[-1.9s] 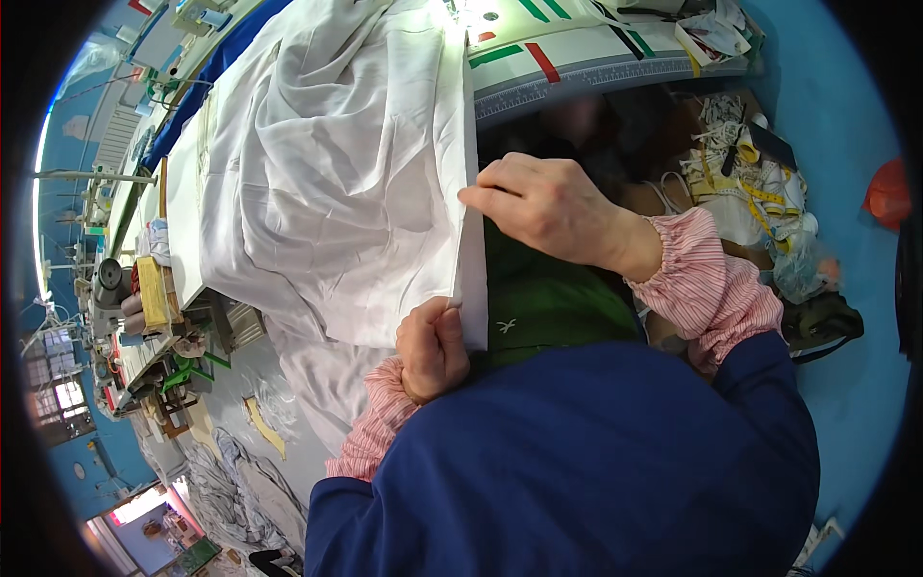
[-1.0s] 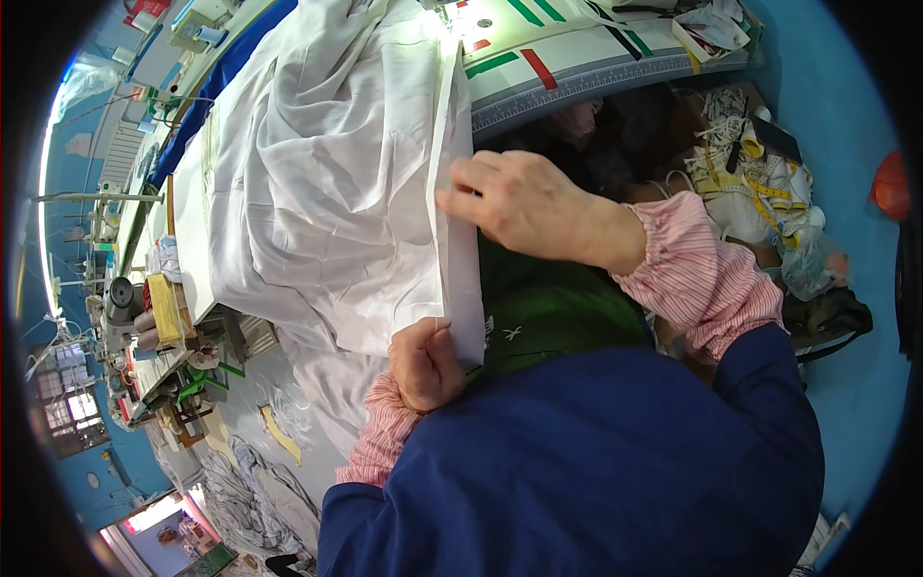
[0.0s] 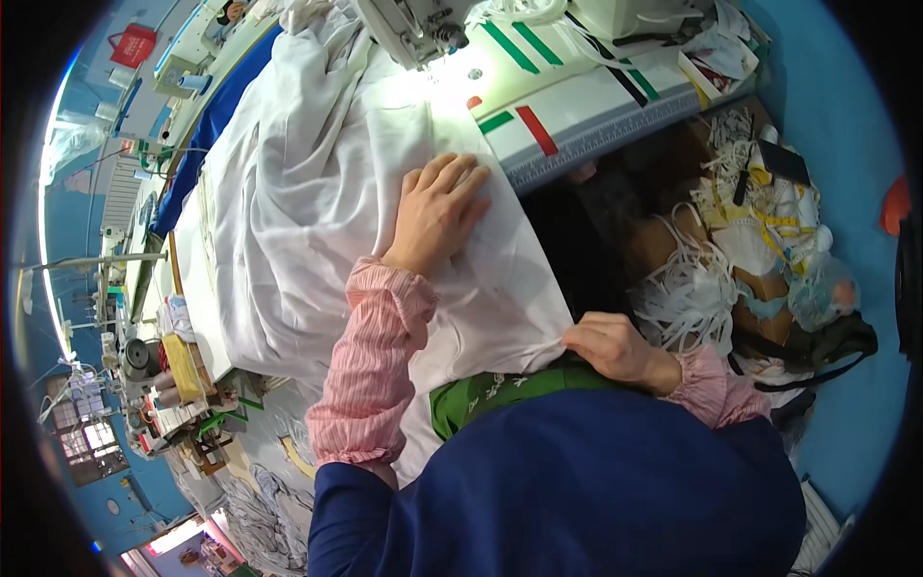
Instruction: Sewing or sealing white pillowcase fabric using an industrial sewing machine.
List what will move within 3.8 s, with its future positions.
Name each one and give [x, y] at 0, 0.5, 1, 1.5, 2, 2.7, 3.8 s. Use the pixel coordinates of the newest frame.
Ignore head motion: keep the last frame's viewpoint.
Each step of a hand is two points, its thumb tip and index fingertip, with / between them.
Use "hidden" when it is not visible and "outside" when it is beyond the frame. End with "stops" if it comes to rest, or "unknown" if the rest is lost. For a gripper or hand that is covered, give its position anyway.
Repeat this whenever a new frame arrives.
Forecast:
white pillowcase fabric: [353, 224] [338, 178] [335, 178] [329, 139] [389, 174] [317, 215] [407, 244]
left hand: [483, 200]/[485, 171] [443, 145]/[439, 119] [462, 160]/[448, 127] [426, 112]/[414, 103] [392, 72]/[395, 57] [406, 225]/[388, 179] [257, 232]/[246, 227]
right hand: [570, 346]/[570, 339] [556, 287]/[554, 276] [518, 216]/[517, 207] [484, 148]/[484, 143] [456, 110]/[454, 108] [497, 248]/[510, 214] [611, 277]/[623, 249]

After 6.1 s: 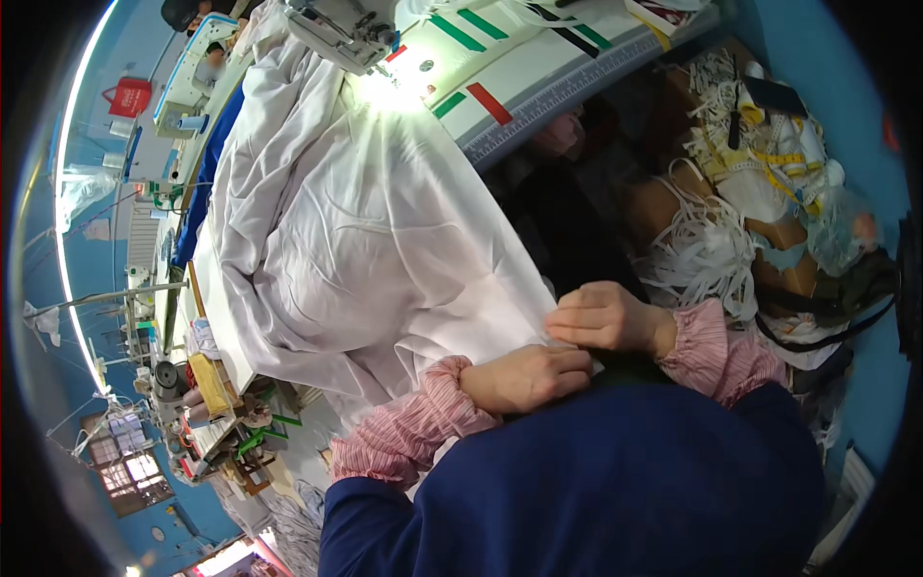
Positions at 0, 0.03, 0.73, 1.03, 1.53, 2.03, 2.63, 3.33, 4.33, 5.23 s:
white pillowcase fabric: [368, 245] [366, 243] [324, 177] [371, 192] [382, 185] [368, 188] [371, 212] [371, 210] [371, 232] [364, 242]
left hand: [565, 391]/[576, 383] [564, 391]/[577, 383] [424, 146]/[427, 121] [403, 123]/[399, 105] [371, 104]/[369, 92] [322, 82]/[311, 68] [351, 108]/[337, 77] [249, 208]/[241, 202] [272, 188]/[269, 180] [526, 348]/[535, 339]
right hand: [571, 318]/[558, 313] [571, 331]/[559, 328] [555, 273]/[543, 264] [529, 237]/[516, 224] [488, 174]/[467, 167] [442, 122]/[422, 120] [430, 182]/[424, 150] [542, 284]/[520, 275] [523, 352]/[513, 347] [544, 360]/[544, 374]

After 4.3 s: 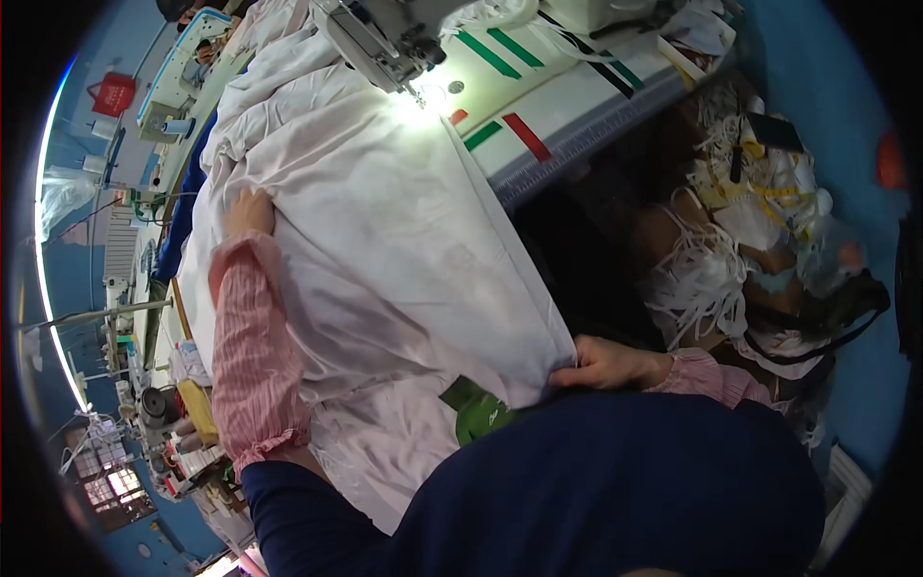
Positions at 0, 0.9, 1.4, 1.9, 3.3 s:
white pillowcase fabric: [382, 260] [396, 283] [412, 272] [409, 257] [393, 200]
left hand: [265, 205]/[261, 195] [554, 382]/[563, 374] [570, 394]/[577, 387] [574, 354]/[591, 332] [388, 111]/[391, 99]
right hand: [550, 385]/[536, 379] [568, 391]/[565, 403] [581, 394]/[576, 399] [591, 334]/[581, 326] [501, 175]/[479, 170]

